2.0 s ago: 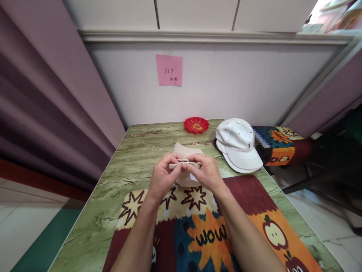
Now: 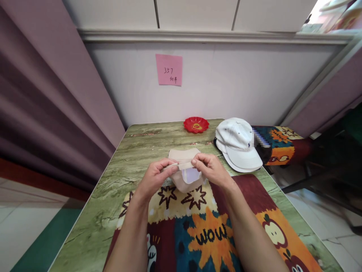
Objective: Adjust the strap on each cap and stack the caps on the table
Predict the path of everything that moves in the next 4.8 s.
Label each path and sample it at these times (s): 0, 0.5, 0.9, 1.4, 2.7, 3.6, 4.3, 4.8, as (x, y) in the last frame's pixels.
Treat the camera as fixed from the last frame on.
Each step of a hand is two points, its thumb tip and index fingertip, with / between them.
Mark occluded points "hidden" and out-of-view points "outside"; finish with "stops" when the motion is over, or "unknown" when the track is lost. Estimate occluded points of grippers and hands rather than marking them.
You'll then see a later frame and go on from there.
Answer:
beige baseball cap: (186, 169) (190, 170) (189, 174) (185, 182) (184, 162) (170, 145) (235, 99) (243, 129)
left hand: (178, 167)/(179, 170) (162, 171)/(171, 158) (169, 166)/(168, 167) (152, 151)/(171, 147) (159, 156)/(173, 149) (153, 149)/(154, 144) (174, 156)/(176, 155) (174, 161)/(174, 160)
right hand: (192, 161)/(196, 170) (215, 169)/(203, 158) (205, 162)/(201, 162) (202, 149)/(192, 149) (208, 151)/(198, 145) (188, 153)/(184, 150) (249, 128)/(248, 123) (256, 148)/(255, 146)

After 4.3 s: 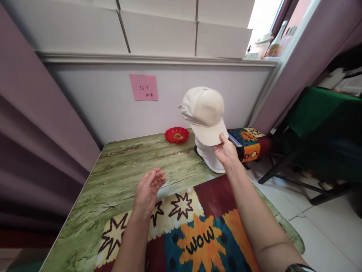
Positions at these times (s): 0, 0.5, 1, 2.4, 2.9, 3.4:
beige baseball cap: (205, 113) (217, 136) (215, 146) (213, 146) (212, 146) (217, 148)
left hand: (157, 171)/(159, 170) (158, 176)/(158, 175) (162, 181)/(160, 181) (162, 186)/(162, 185) (163, 185)/(162, 184) (160, 167)/(138, 137)
right hand: (219, 136)/(219, 132) (229, 151)/(229, 149) (228, 158)/(230, 162) (212, 159)/(230, 147) (212, 159)/(229, 150) (172, 162)/(171, 133)

